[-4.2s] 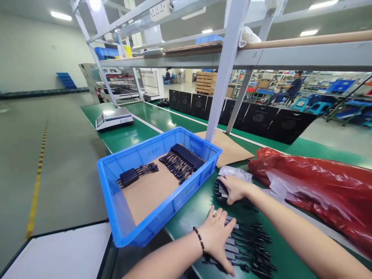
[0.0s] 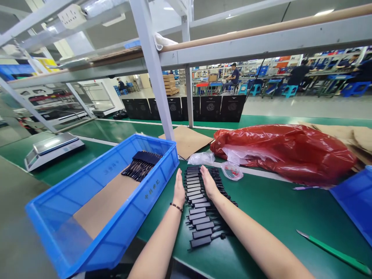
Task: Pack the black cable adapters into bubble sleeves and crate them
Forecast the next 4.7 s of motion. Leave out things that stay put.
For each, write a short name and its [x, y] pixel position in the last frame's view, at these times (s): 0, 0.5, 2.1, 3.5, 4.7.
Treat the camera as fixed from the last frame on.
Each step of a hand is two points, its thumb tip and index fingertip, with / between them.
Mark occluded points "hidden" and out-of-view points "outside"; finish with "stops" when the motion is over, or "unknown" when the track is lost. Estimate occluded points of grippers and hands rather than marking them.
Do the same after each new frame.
bunch of black cable adapters: [199, 191] [212, 182] stops
bunch of black cable adapters: [206, 213] [207, 212] [219, 198] stops
small clear bag of red pieces: [232, 171] [232, 171] [247, 167] [263, 173] [253, 180]
left hand: [178, 174]/[179, 168] [185, 203]/[186, 190] [241, 183]/[241, 179] [255, 176]/[259, 171] [253, 178]/[249, 177]
right hand: [206, 169]/[202, 165] [209, 190]/[204, 182] [238, 171]/[239, 168] [247, 177]/[248, 173] [249, 178]/[250, 175]

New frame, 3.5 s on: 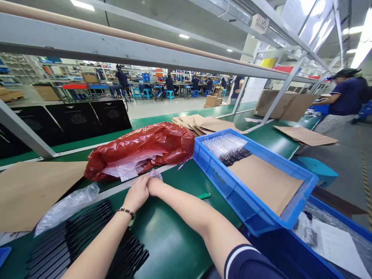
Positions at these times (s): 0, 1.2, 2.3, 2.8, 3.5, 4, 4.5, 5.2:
bunch of black cable adapters: [116, 267] [116, 267] [116, 267] outside outside outside outside outside
small clear bag of red pieces: [152, 177] [148, 189] [151, 187] stops
left hand: [145, 186]/[149, 178] [148, 186]/[147, 187] outside/[121, 265] outside/[133, 267] outside outside/[137, 275] [138, 266]/[143, 265] [140, 257]/[137, 262]
right hand: [142, 190]/[143, 185] [142, 191]/[144, 187] [146, 219]/[153, 217] [150, 232]/[151, 228] [145, 235]/[147, 230] [139, 248]/[143, 248] [134, 253]/[141, 253] [135, 254]/[144, 256]

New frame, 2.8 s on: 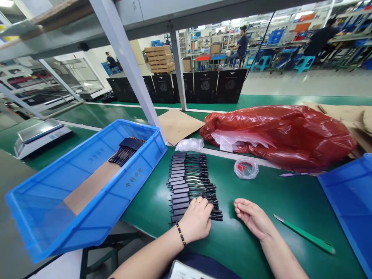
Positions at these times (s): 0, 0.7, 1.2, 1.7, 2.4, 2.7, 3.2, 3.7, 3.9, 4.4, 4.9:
left hand: [209, 219]/[213, 211] [207, 222]/[212, 219] [211, 225]/[216, 219] [220, 217]/[222, 219] [224, 213]/[219, 213] [222, 215]/[222, 216] [221, 214]/[222, 216] [222, 213]/[217, 211] [223, 213]/[219, 213] [220, 210]/[222, 212] [218, 206]/[217, 203]
right hand: [236, 205]/[236, 202] [232, 203]/[232, 200] [227, 208]/[227, 209] [223, 208]/[224, 211] [223, 208]/[225, 215] [222, 208]/[225, 214] [228, 205]/[229, 209] [220, 206]/[223, 214] [219, 207]/[223, 215] [233, 195]/[231, 193] [223, 202]/[222, 201]

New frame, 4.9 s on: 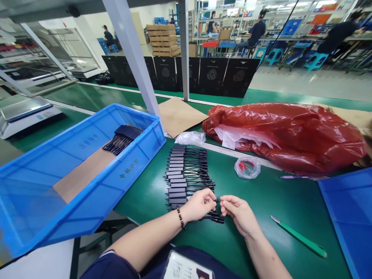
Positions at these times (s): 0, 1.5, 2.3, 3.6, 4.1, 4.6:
bunch of black cable adapters: [192, 208] [196, 218] stops
bunch of black cable adapters: [189, 185] [189, 185] [191, 193] [192, 196] [191, 193] [190, 189]
left hand: [216, 205]/[215, 202] [203, 190]/[206, 192] [199, 200]/[206, 193] [199, 199]/[208, 191] [208, 202]/[214, 200] [212, 196]/[213, 193]
right hand: [222, 202]/[220, 200] [231, 195]/[231, 193] [226, 196]/[227, 194] [227, 193]/[229, 192] [217, 188]/[217, 187] [217, 190]/[217, 193]

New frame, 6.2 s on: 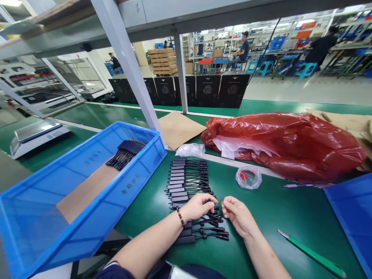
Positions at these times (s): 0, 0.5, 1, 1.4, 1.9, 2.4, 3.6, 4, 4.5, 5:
bunch of black cable adapters: [193, 205] [193, 205] [193, 206] [193, 207] [193, 207] [193, 207] [193, 218] stops
left hand: [215, 206]/[217, 206] [214, 208]/[213, 205] [216, 207]/[213, 205] [219, 209]/[212, 209] [216, 203]/[218, 206] [212, 207]/[211, 205] [199, 198]/[200, 191] [199, 200]/[203, 194] [198, 200]/[205, 197] [209, 200]/[211, 195]
right hand: [223, 201]/[224, 204] [218, 204]/[219, 206] [215, 204]/[217, 209] [214, 204]/[218, 211] [224, 198]/[225, 201] [214, 204]/[216, 210] [229, 195]/[229, 194] [227, 196]/[226, 196] [222, 196]/[220, 196] [214, 193]/[216, 196]

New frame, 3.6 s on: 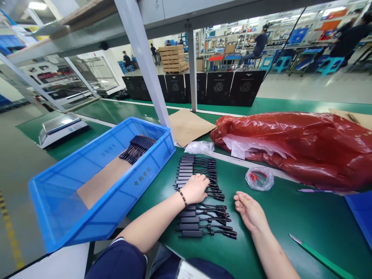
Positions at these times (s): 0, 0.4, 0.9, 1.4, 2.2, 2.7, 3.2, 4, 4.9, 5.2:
left hand: [207, 194]/[208, 187] [206, 197]/[210, 191] [206, 196]/[213, 194] [217, 197]/[219, 192] [223, 193]/[222, 192] [224, 193]/[218, 192] [221, 192]/[222, 193] [221, 189]/[220, 190] [222, 187]/[222, 190] [220, 183]/[222, 184]
right hand: [238, 194]/[238, 193] [236, 194]/[235, 194] [231, 194]/[228, 194] [223, 190]/[225, 193] [226, 192]/[227, 192] [222, 191]/[223, 195] [227, 189]/[224, 189] [225, 189]/[226, 190] [232, 186]/[230, 184] [230, 186]/[232, 186]

